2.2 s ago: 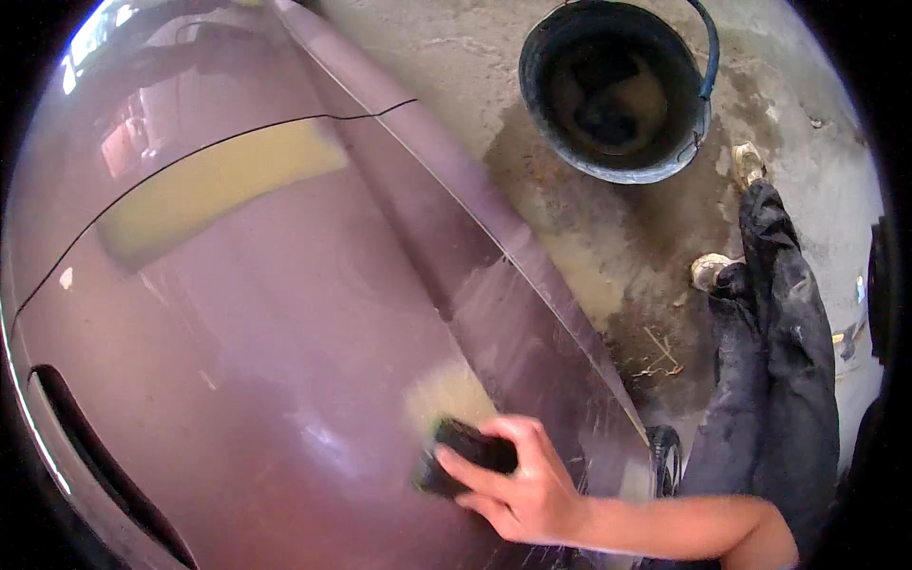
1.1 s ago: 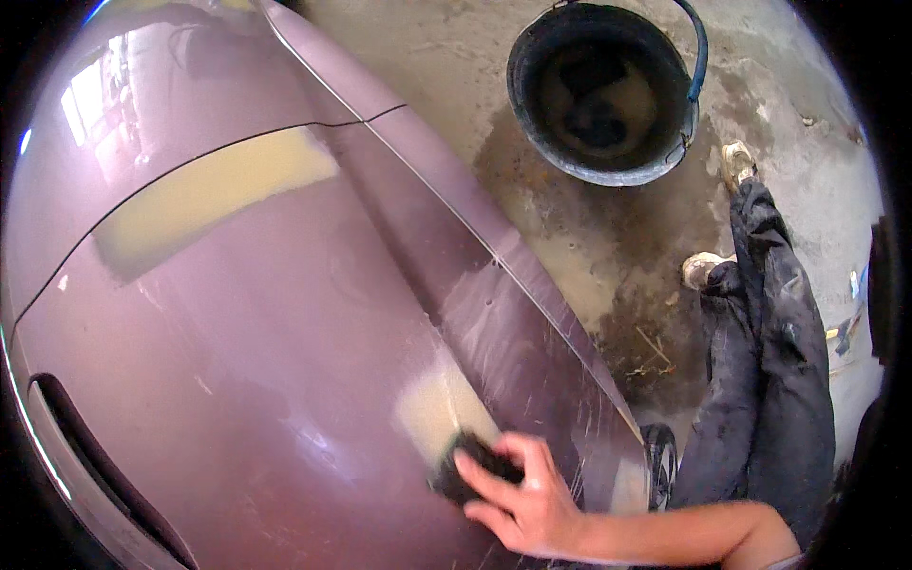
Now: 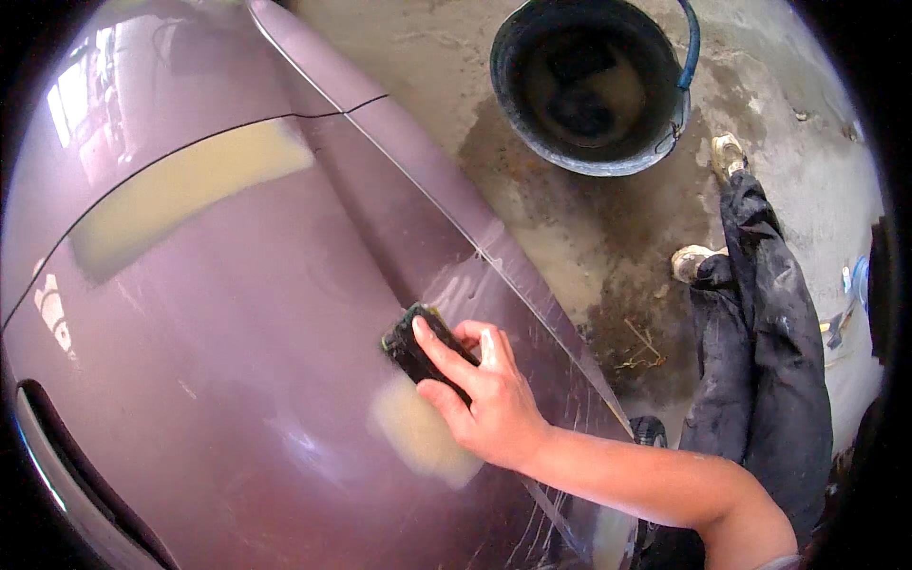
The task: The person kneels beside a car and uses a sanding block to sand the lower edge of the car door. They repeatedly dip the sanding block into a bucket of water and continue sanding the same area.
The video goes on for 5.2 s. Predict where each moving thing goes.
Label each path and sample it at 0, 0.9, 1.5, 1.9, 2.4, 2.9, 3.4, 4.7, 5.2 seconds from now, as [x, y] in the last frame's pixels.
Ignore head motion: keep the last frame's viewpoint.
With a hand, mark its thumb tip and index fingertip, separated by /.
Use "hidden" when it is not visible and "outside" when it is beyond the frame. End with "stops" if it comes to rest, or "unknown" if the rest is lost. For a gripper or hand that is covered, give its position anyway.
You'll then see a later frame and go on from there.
black sanding block with green edge: [428, 352] [468, 449] [429, 358] [628, 229] [830, 138] [858, 200] [855, 211] [481, 387] [427, 393]
blue-grey wet cloth: hidden hidden hidden hidden [626, 152] hidden hidden outside outside
left hand: outside outside outside outside [616, 146]/[593, 118] [600, 118]/[585, 105] [618, 125]/[596, 110] unknown
right hand: [430, 410]/[424, 349] [460, 471]/[450, 420] [433, 403]/[434, 344] [636, 262]/[638, 188] [829, 128]/[822, 97] unknown

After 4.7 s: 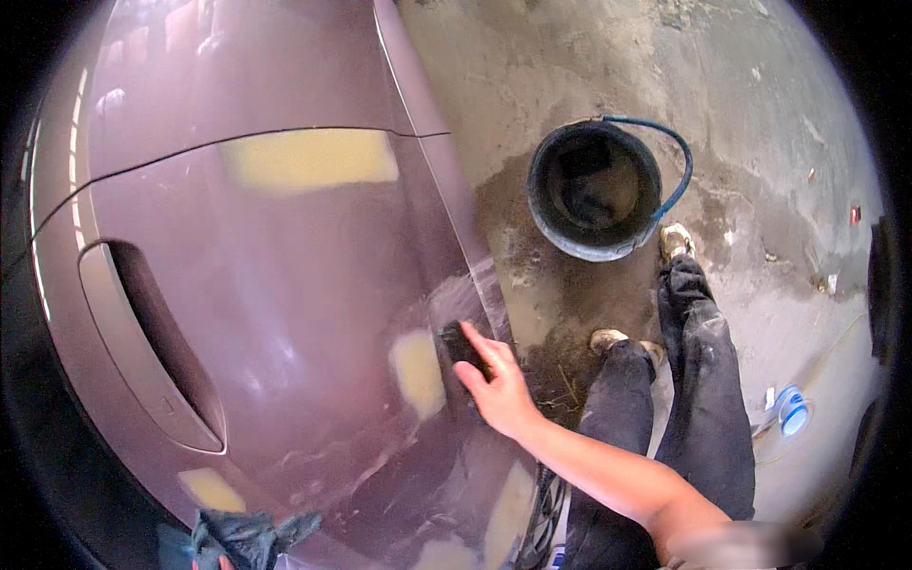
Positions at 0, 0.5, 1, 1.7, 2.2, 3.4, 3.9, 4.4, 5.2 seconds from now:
black sanding block with green edge: [463, 349] [428, 343] [418, 392] [419, 363] [429, 400] [434, 412] [436, 380] [439, 330] [429, 322]
blue-grey wet cloth: [242, 541] [272, 506] hidden hidden hidden hidden hidden hidden hidden
left hand: outside/[219, 553] [275, 524]/[216, 530] [261, 540]/[199, 533] unknown
right hand: [460, 370]/[472, 327] [419, 375]/[434, 335] [407, 408]/[420, 366] [407, 393]/[418, 348] [417, 418]/[429, 375] [419, 439]/[431, 396] [422, 404]/[436, 361] [427, 350]/[443, 312] [417, 346]/[433, 301]

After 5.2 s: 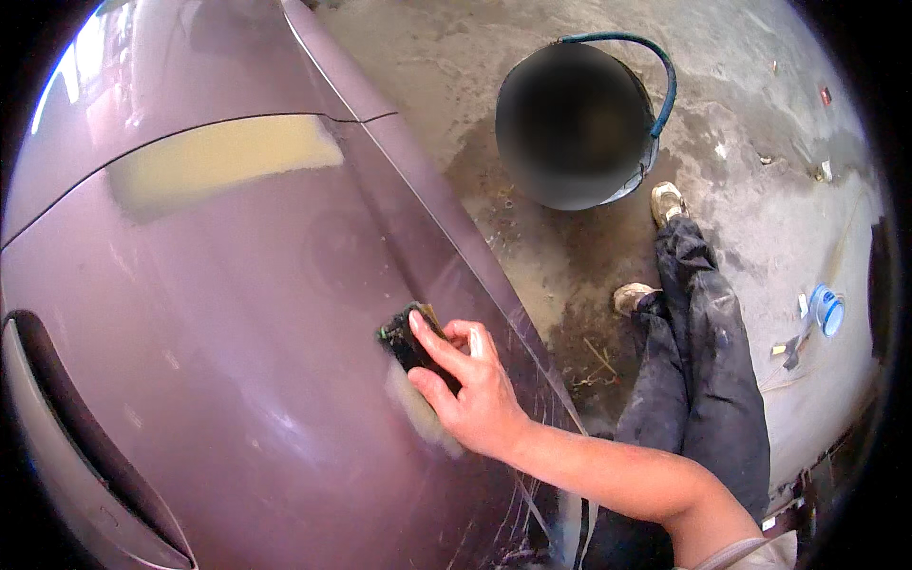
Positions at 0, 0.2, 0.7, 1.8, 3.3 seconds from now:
black sanding block with green edge: [419, 346] [445, 453] [444, 442] [433, 440] [421, 353]
right hand: [414, 380]/[416, 319] [441, 492]/[435, 437] [444, 477]/[437, 423] [433, 477]/[423, 420] [419, 395]/[421, 335]

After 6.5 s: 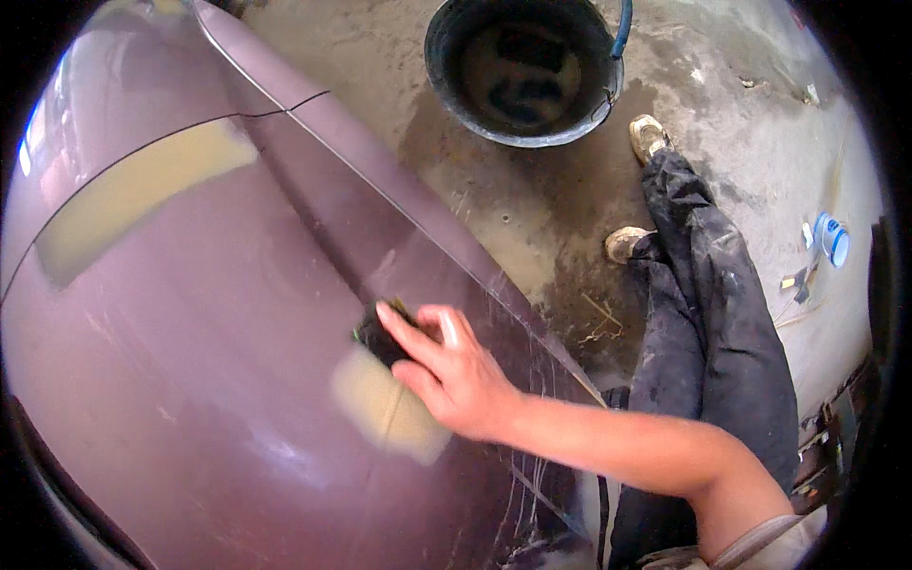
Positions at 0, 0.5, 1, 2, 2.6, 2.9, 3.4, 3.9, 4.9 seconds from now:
black sanding block with green edge: [392, 338] [384, 336] [392, 398] [401, 458] [401, 417] [377, 332] [396, 368] [441, 440] [376, 372]
right hand: [404, 391]/[394, 328] [396, 387]/[382, 324] [398, 438]/[380, 377] [412, 494]/[380, 451] [404, 449]/[386, 392] [390, 389]/[377, 325] [405, 415]/[389, 353] [438, 463]/[417, 412] [395, 426]/[372, 368]

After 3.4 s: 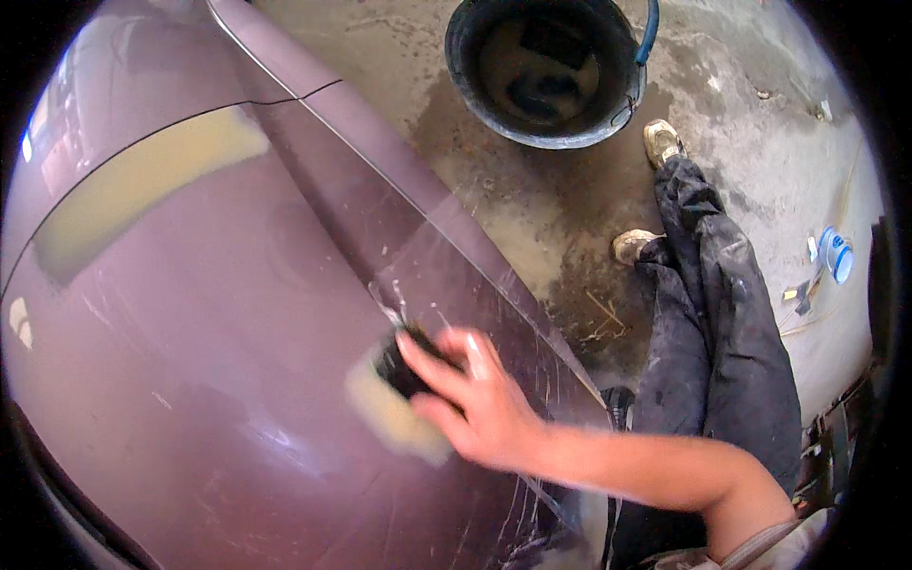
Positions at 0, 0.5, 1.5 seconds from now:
black sanding block with green edge: [413, 366] [455, 441] [393, 370]
right hand: [420, 414]/[407, 351] [450, 463]/[433, 411] [410, 426]/[390, 366]

